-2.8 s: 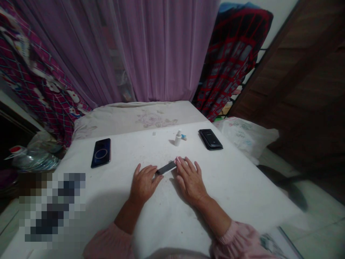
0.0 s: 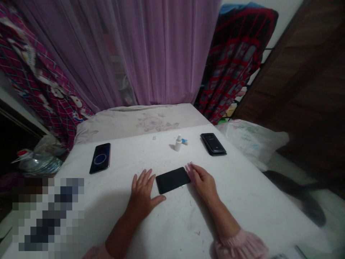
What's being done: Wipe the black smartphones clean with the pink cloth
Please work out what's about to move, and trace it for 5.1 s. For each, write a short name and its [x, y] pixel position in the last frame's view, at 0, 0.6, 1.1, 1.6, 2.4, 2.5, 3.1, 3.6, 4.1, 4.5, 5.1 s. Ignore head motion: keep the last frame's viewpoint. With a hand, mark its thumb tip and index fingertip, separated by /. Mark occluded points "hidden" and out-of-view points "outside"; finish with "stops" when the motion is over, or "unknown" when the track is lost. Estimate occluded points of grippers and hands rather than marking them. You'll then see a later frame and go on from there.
black smartphone with white edges: [173, 180] [174, 176] [179, 173] [171, 175] [163, 171] [169, 171] [170, 172] [176, 170] [175, 177] [168, 180] [175, 176]
pink cloth: [189, 168] [186, 162] [164, 170] [184, 164] [186, 171] [188, 170] [172, 158] [186, 164] [182, 167] [175, 167] [183, 164]
left hand: [162, 194]/[157, 176] [157, 182]/[159, 171] [156, 181]/[160, 176] [158, 180]/[159, 175] [161, 165]/[158, 162] [166, 165]/[164, 161] [167, 171]/[169, 169] [171, 173]/[173, 169] [167, 181]/[169, 175] [162, 182]/[164, 178] [164, 183]/[166, 178]
right hand: [193, 170]/[189, 164] [189, 167]/[185, 162] [159, 184]/[154, 173] [189, 174]/[182, 162] [192, 168]/[190, 164] [193, 167]/[191, 163] [179, 164]/[171, 157] [191, 166]/[186, 162] [188, 169]/[182, 166] [173, 179]/[166, 171] [190, 174]/[182, 164]

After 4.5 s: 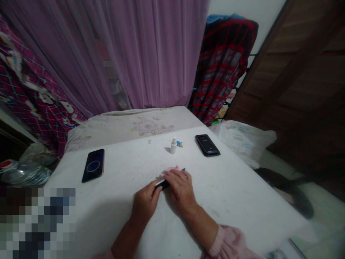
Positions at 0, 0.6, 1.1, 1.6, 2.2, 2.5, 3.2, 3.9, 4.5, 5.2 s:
black smartphone with white edges: [164, 183] [171, 180] [169, 181] [170, 179] [168, 179] [167, 180] [158, 181] [158, 186] [160, 180] [165, 178]
pink cloth: [170, 170] [179, 167] [173, 169] [183, 167] [182, 176] [173, 175] [166, 188] [165, 181] [183, 170] [174, 176]
left hand: [158, 186]/[160, 182] [160, 187]/[163, 182] [160, 187]/[163, 182] [159, 186]/[161, 183] [157, 185]/[159, 177] [157, 182]/[160, 176] [150, 181]/[151, 178] [153, 188]/[156, 184] [150, 181]/[150, 174] [159, 190]/[155, 175]
right hand: [169, 182]/[162, 175] [186, 176]/[177, 167] [179, 179]/[171, 171] [186, 171]/[181, 166] [185, 172]/[181, 168] [176, 173]/[169, 168] [167, 182]/[161, 179] [166, 182]/[164, 179] [186, 169]/[184, 166] [176, 176]/[173, 171]

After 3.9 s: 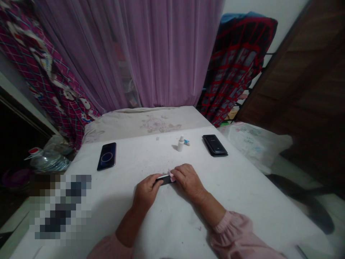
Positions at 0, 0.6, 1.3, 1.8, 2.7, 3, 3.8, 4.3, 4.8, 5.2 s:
black smartphone with white edges: [164, 179] [167, 174] [171, 174] [166, 175] [175, 168] [183, 168] [176, 169] [174, 172] stops
pink cloth: [172, 175] [189, 167] [180, 172] [171, 170] [171, 176] [162, 173] [166, 178] [184, 183] [182, 170] [182, 168]
left hand: [160, 180]/[163, 177] [157, 175]/[157, 169] [165, 184]/[162, 169] stops
right hand: [173, 176]/[171, 173] [192, 166]/[191, 164] [182, 173]/[179, 167] [171, 177]/[169, 165] [171, 188]/[164, 179] [163, 181]/[159, 170] [168, 190]/[162, 181] [188, 189]/[184, 178] [184, 170]/[182, 162] [184, 170]/[182, 161]

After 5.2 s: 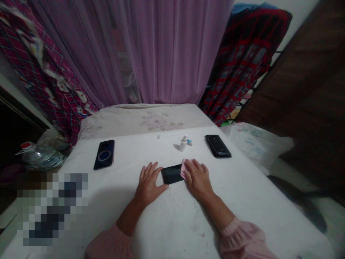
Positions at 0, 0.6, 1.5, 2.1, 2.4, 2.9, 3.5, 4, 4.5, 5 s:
black smartphone with white edges: [174, 173] [185, 169] [168, 175] [168, 176] [184, 171] [178, 171] [175, 174] [175, 175] [172, 176] [183, 171]
pink cloth: [184, 169] [164, 174] [169, 173] [175, 168] [162, 170] [168, 178] [194, 173] [187, 166] [182, 163] [166, 170]
right hand: [187, 171]/[184, 162] [164, 181]/[161, 170] [172, 178]/[167, 172] [172, 176]/[167, 173] [163, 174]/[158, 172] [168, 187]/[163, 187] [194, 181]/[188, 173] [189, 168]/[184, 163] [183, 172]/[178, 165] [166, 182]/[160, 174]

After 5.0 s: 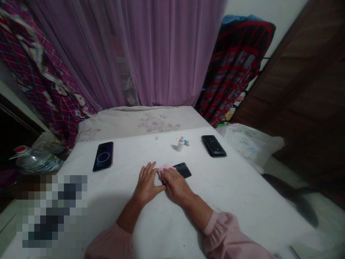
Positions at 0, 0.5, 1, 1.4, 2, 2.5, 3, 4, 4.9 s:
black smartphone with white edges: [181, 170] [176, 171] [174, 174] [174, 174] [172, 174] [181, 170] [175, 170] [173, 174] [172, 174]
pink cloth: [164, 170] [171, 179] [191, 176] [190, 171] [183, 165] [163, 169] [169, 178] [185, 165] [186, 162]
right hand: [165, 181]/[158, 174] [174, 193]/[165, 186] [195, 184]/[188, 175] [192, 179]/[186, 171] [187, 168]/[181, 162] [165, 179]/[160, 169] [170, 191]/[164, 185] [188, 171]/[183, 164] [187, 173]/[181, 164]

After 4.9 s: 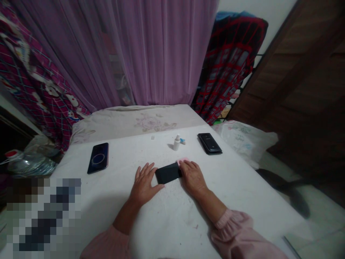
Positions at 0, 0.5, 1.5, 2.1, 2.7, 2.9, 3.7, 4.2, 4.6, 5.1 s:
black smartphone with white edges: [169, 173] [170, 174] [170, 174] [169, 174] [168, 175] [168, 175] [179, 170] [171, 171] [171, 174] [170, 174]
pink cloth: [182, 161] [190, 176] [186, 170] [184, 173] [176, 167] [176, 168] [157, 174] [162, 183] [183, 175] [178, 163]
right hand: [183, 171]/[178, 163] [194, 168]/[191, 168] [186, 169]/[190, 158] [188, 169]/[188, 164] [177, 168]/[174, 166] [179, 169]/[175, 165] [158, 177]/[155, 172] [165, 190]/[157, 183] [184, 183]/[178, 176] [181, 165]/[175, 165]

